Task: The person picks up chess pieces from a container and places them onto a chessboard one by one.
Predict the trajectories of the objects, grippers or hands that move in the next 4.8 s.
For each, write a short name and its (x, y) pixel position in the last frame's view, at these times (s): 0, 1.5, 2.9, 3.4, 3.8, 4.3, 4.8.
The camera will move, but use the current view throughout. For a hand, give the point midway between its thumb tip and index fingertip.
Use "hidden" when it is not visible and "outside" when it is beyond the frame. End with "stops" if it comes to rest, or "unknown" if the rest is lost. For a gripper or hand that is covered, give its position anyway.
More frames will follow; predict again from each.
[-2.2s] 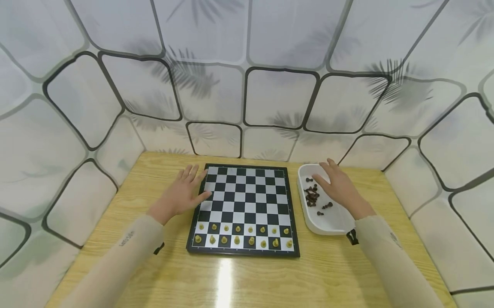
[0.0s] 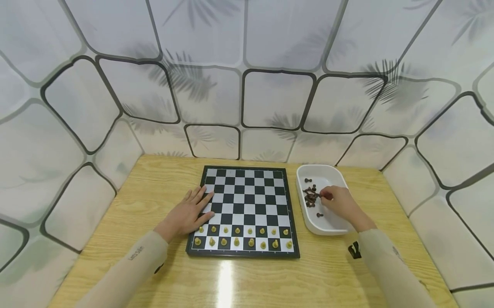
dark brown chess piece: (324, 195) (269, 165) (252, 169) stops
right hand: (320, 197) (267, 167) (248, 171) stops

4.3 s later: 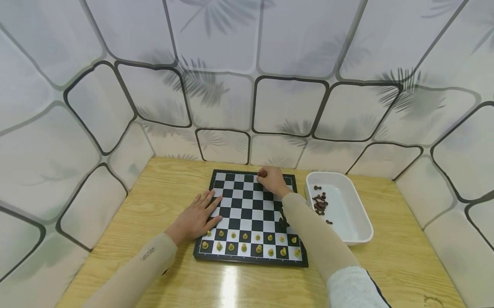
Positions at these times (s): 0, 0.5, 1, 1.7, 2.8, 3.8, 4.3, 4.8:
dark brown chess piece: hidden hidden hidden hidden (324, 204) (324, 204) (325, 199) (324, 190)
right hand: (258, 176) (259, 175) (278, 165) (314, 177) (323, 203) (324, 208) (326, 200) (323, 192)

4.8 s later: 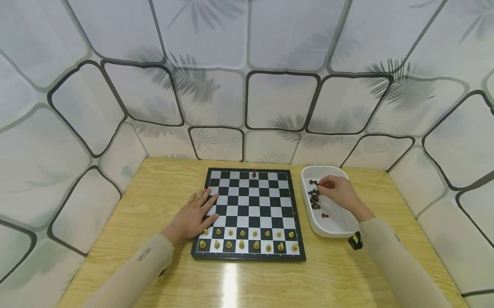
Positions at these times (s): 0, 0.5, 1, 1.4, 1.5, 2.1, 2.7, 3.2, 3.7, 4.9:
dark brown chess piece: (319, 184) (310, 173) (288, 163) (272, 159) (268, 159) (250, 159) (246, 167) (247, 169) (245, 170) (244, 175)
right hand: (318, 186) (308, 173) (286, 165) (269, 162) (265, 161) (247, 162) (244, 169) (244, 172) (243, 172) (271, 160)

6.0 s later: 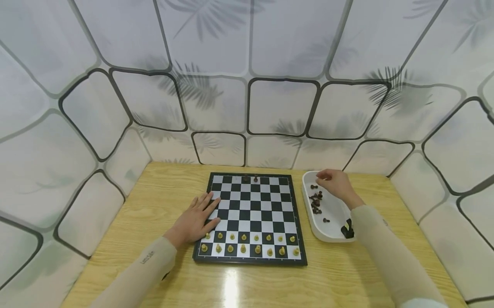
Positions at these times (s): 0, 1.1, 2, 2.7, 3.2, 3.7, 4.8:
dark brown chess piece: (314, 187) (312, 186) (315, 182) (315, 175) (310, 169) (298, 166) (285, 173)
right hand: (316, 178) (311, 186) (312, 184) (312, 176) (308, 170) (296, 167) (283, 174)

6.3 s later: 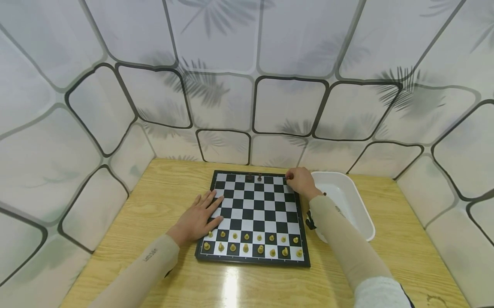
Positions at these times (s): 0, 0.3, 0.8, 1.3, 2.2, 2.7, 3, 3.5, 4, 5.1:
right hand: (287, 179) (287, 179) (286, 179) (292, 171) (321, 185) (321, 191) stops

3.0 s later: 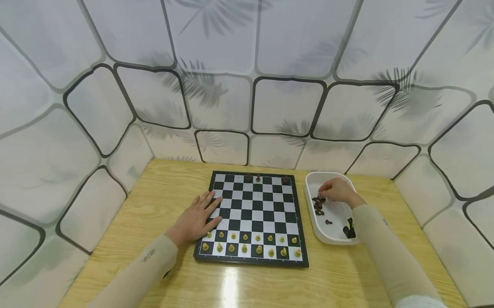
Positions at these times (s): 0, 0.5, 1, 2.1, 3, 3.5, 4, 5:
dark brown chess piece: (321, 198) (321, 198) (315, 198) (317, 194) (319, 184) (309, 173) (292, 169) (272, 173)
right hand: (319, 194) (317, 196) (314, 194) (316, 193) (316, 186) (307, 174) (290, 171) (270, 174)

